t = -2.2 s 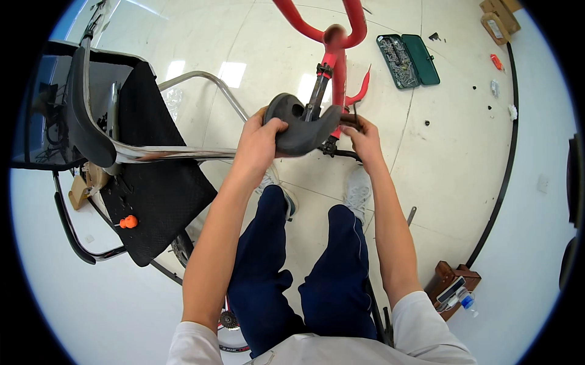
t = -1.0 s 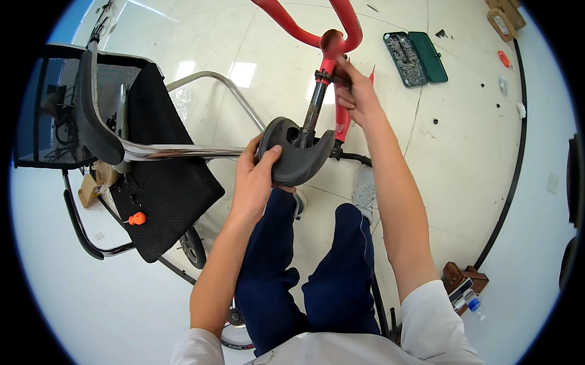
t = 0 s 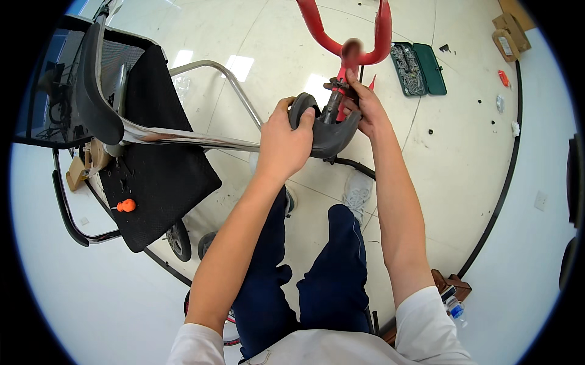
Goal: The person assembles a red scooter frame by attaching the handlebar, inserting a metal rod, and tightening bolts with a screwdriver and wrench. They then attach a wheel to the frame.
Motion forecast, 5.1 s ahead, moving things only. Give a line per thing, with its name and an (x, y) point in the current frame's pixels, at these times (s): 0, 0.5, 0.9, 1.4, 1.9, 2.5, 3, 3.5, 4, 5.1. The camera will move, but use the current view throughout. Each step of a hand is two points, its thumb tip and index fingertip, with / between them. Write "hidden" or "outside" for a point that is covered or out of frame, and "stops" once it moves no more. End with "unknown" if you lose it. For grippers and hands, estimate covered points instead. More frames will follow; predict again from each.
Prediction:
red bike frame with saddle and handlebar: (350, 64) (348, 73) (342, 75) (332, 86) (314, 55) (478, 27) outside (311, 167) (329, 184) (361, 135)
L-shaped hex key: (361, 75) (408, 176) (379, 197) (384, 204) (392, 215) hidden hidden hidden hidden hidden
left hand: (309, 110)/(296, 105) (324, 92)/(299, 75) (341, 81)/(329, 86) (336, 107)/(329, 110) (302, 66)/(288, 80) (524, 104)/(506, 142) unknown
right hand: (349, 72)/(336, 87) (398, 179)/(396, 184) (382, 206)/(383, 207) (369, 194)/(376, 191) (392, 195)/(403, 187) unknown

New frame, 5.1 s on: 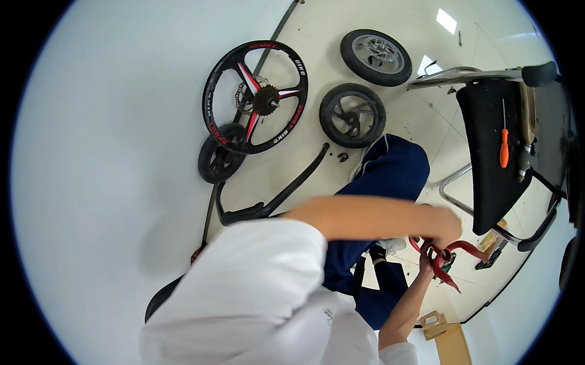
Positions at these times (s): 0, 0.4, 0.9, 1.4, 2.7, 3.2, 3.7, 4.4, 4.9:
red bike frame with saddle and handlebar: (438, 257) (432, 256) (428, 267) (424, 251) (442, 250) stops
small grey plastic-spoked wheel: (352, 116) (352, 116) (350, 118) (344, 112) (465, 197) (401, 161) (368, 149) (341, 144) (326, 144)
metal axle rod: hidden hidden hidden hidden (477, 205) (433, 175) (407, 164) (374, 153) (362, 153)
left hand: (437, 245)/(437, 239) (357, 109)/(348, 105) (348, 122)/(341, 121) (339, 109)/(331, 111) (456, 196)/(468, 184) (386, 135)/(405, 159) (355, 157)/(371, 153) (325, 146)/(343, 138) (311, 141)/(331, 142)
right hand: (443, 250)/(435, 244) (442, 258)/(433, 250) (439, 265)/(434, 260) (428, 256)/(419, 248) (486, 211)/(477, 201) (444, 188)/(440, 182) (414, 174)/(414, 170) (380, 159)/(379, 163) (368, 161)/(371, 156)

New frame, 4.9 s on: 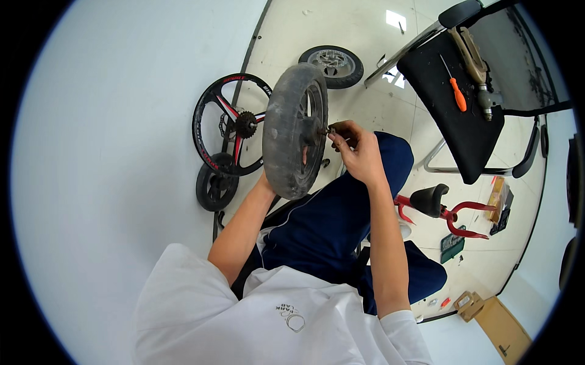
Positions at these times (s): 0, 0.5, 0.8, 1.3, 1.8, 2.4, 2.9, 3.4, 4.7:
small grey plastic-spoked wheel: (295, 131) (298, 128) (296, 128) (289, 129) (287, 123) (311, 119) (325, 126) (313, 126) (304, 117)
metal axle rod: (326, 131) (326, 127) (325, 127) (318, 131) (318, 126) (332, 126) (293, 120) (331, 131) (332, 124)
left hand: (283, 133)/(301, 132) (299, 134)/(303, 126) (295, 132)/(300, 123) (276, 128)/(286, 121) (285, 133)/(289, 124) (294, 112)/(303, 110) (286, 112)/(291, 116) (288, 114)/(291, 120) (260, 108)/(286, 110)
right hand: (332, 134)/(334, 132) (335, 126)/(333, 138) (333, 127)/(333, 138) (327, 120)/(329, 141) (328, 128)/(336, 129) (337, 126)/(338, 139) (341, 132)/(336, 127) (335, 132)/(334, 130) (335, 127)/(338, 128)

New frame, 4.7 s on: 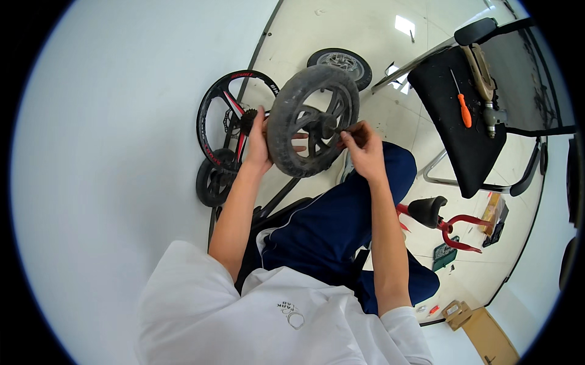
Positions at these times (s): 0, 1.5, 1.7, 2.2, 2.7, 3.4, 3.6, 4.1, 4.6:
small grey plastic-spoked wheel: (313, 121) (303, 142) (304, 136) (309, 137) (324, 117) (331, 114) stops
metal axle rod: (340, 130) (402, 134) (395, 168) (372, 171) (366, 170) (357, 147) (358, 139) (368, 158) hidden
small wheel with silver rim and brake disc: (341, 67) (341, 67) (341, 67) (341, 67) (341, 67) (341, 67) (341, 67) (346, 68) (352, 62)
left hand: (269, 109)/(295, 113) (286, 143)/(283, 146) (291, 135)/(288, 136) (292, 135)/(288, 138) (296, 122)/(295, 122) (355, 140)/(352, 145) (355, 129)/(353, 137) (330, 76)/(323, 79) (329, 65)/(312, 49)
right hand: (342, 133)/(346, 135) (415, 140)/(413, 138) (400, 169)/(400, 169) (374, 176)/(374, 175) (366, 176)/(368, 177) (358, 148)/(357, 145) (359, 142)/(358, 141) (372, 164)/(369, 167) (375, 183)/(371, 186)

